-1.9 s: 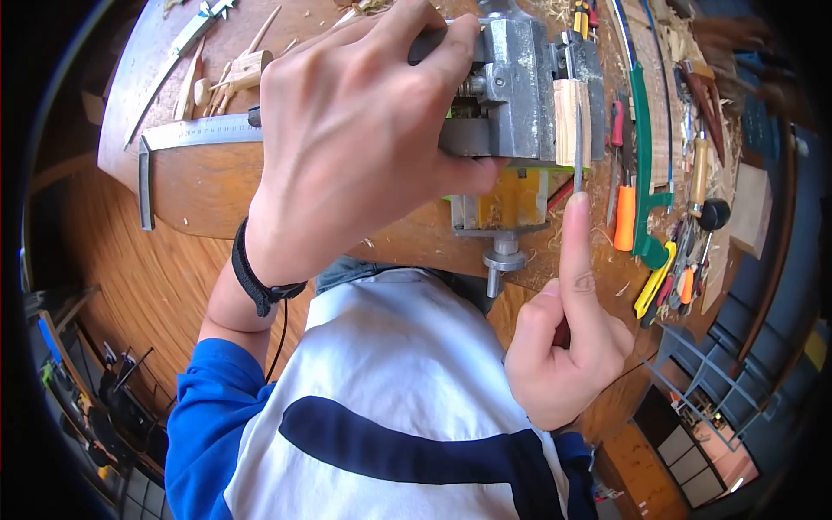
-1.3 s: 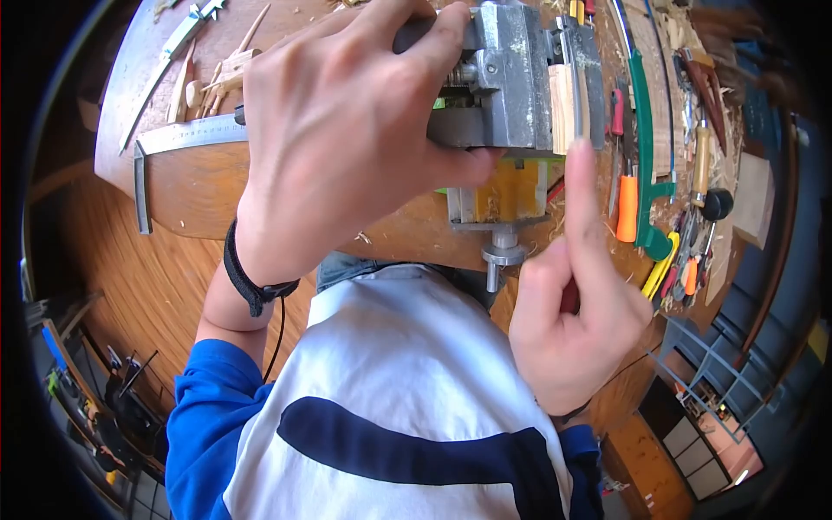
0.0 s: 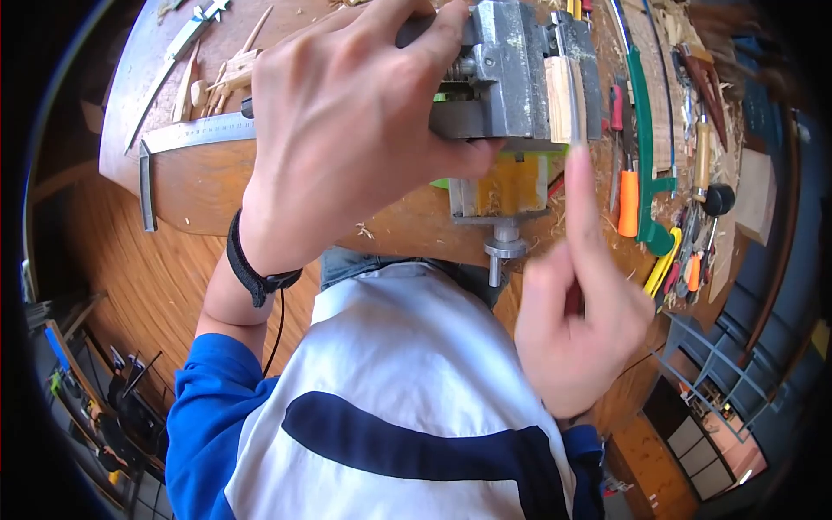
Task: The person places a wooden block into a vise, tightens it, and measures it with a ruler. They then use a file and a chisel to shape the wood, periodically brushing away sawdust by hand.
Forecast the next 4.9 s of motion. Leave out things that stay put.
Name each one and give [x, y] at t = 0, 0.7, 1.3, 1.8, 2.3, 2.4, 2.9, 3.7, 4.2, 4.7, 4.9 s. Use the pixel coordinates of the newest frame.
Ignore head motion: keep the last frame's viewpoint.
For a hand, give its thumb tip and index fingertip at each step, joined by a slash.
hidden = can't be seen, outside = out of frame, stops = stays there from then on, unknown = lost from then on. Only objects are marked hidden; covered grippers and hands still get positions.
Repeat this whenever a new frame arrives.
thin metal needle file: [573, 110] [575, 117] [574, 129] [570, 84] [574, 119] [575, 130] [570, 77] [575, 113] [573, 79] [576, 139] [584, 169]
right hand: [569, 247]/[577, 137] [566, 264]/[580, 149] [561, 267]/[574, 158] [568, 241]/[574, 130] [564, 262]/[577, 155] [568, 264]/[577, 153] [573, 243]/[574, 130] [577, 255]/[579, 142] [578, 237]/[577, 123] [559, 280]/[570, 183] [573, 296]/[589, 212]

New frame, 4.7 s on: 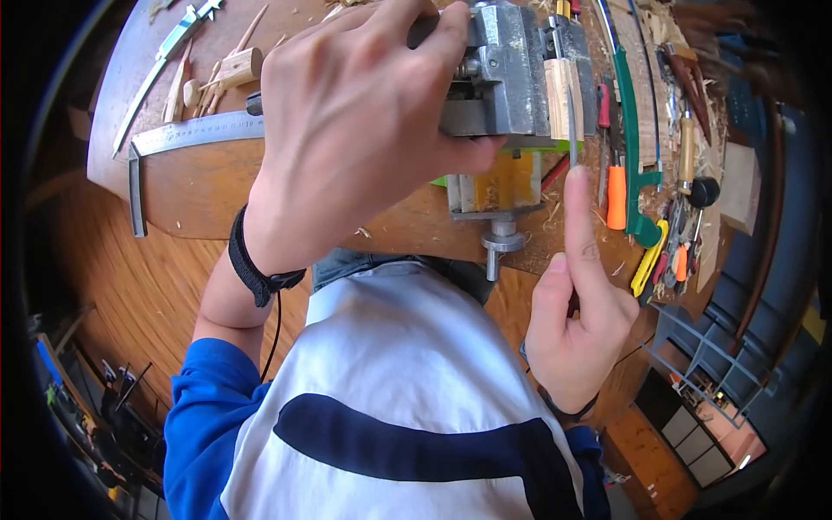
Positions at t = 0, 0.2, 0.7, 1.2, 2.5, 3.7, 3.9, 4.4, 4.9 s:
thin metal needle file: [572, 135] [579, 164] [631, 162] [603, 122] [574, 127] [578, 140] [575, 124] [582, 132] [585, 115]
gray metal cross-slide vise: [511, 94] [511, 93] [504, 90] [504, 90] [500, 99] [495, 92] [499, 91] [500, 86] [494, 93]
left hand: [468, 133]/[461, 11] [471, 133]/[467, 8] [448, 139]/[456, 20] [393, 161]/[456, 24] [372, 143]/[438, 26] [390, 176]/[447, 32] [388, 176]/[447, 32] [403, 175]/[445, 30] [433, 202]/[438, 51]
right hand: [559, 269]/[568, 176] [571, 285]/[585, 204] [638, 219]/[620, 196] [615, 180]/[610, 176] [588, 181]/[570, 217] [594, 178]/[583, 251] [597, 158]/[589, 243] [596, 168]/[594, 255] [613, 136]/[625, 215]

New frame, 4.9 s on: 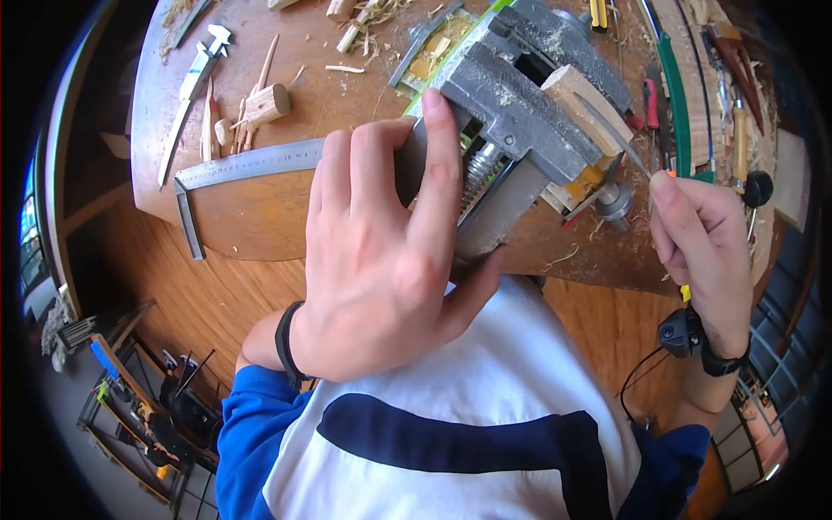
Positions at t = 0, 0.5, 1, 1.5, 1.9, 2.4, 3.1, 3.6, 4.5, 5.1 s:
thin metal needle file: [624, 143] [710, 168] [660, 155] [598, 175] [585, 194] [573, 194] [564, 196] [580, 198] [538, 194] [540, 192]
gray metal cross-slide vise: [520, 130] [521, 140] [518, 154] [492, 213] [489, 208] [494, 201] [495, 199] [503, 199] stops
left hand: [465, 245]/[449, 97] [467, 284]/[404, 57] [505, 209]/[597, 26] [495, 277]/[538, 116] [531, 258]/[553, 99] [539, 212]/[523, 91] [467, 230]/[527, 97] unknown
right hand: [652, 174]/[663, 254] [716, 195]/[694, 233] [686, 193]/[683, 249] [629, 194]/[650, 232] [614, 195]/[645, 228] [600, 200]/[637, 231] [599, 205]/[627, 228] [599, 197]/[651, 238] [573, 194]/[632, 241] [574, 191]/[637, 250]

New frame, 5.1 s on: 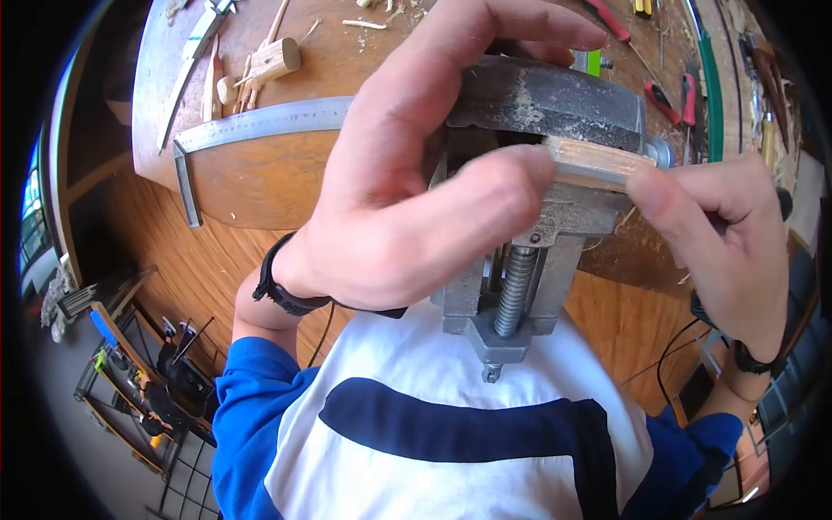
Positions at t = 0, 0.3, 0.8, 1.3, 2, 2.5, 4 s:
thin metal needle file: [595, 174] [613, 177] [618, 179] [625, 185] [577, 166] [594, 171] [634, 184]
left hand: [535, 194]/[545, 32] [543, 185]/[545, 24] [532, 185]/[538, 19] [541, 183]/[549, 15] [496, 195]/[523, 10] [476, 210]/[511, 9] [458, 209]/outside
right hand: [630, 179]/[682, 255] [643, 180]/[685, 255] [643, 184]/[682, 253] [649, 181]/[689, 251] [625, 171]/[663, 240] [622, 179]/[662, 248] [659, 184]/[680, 250]

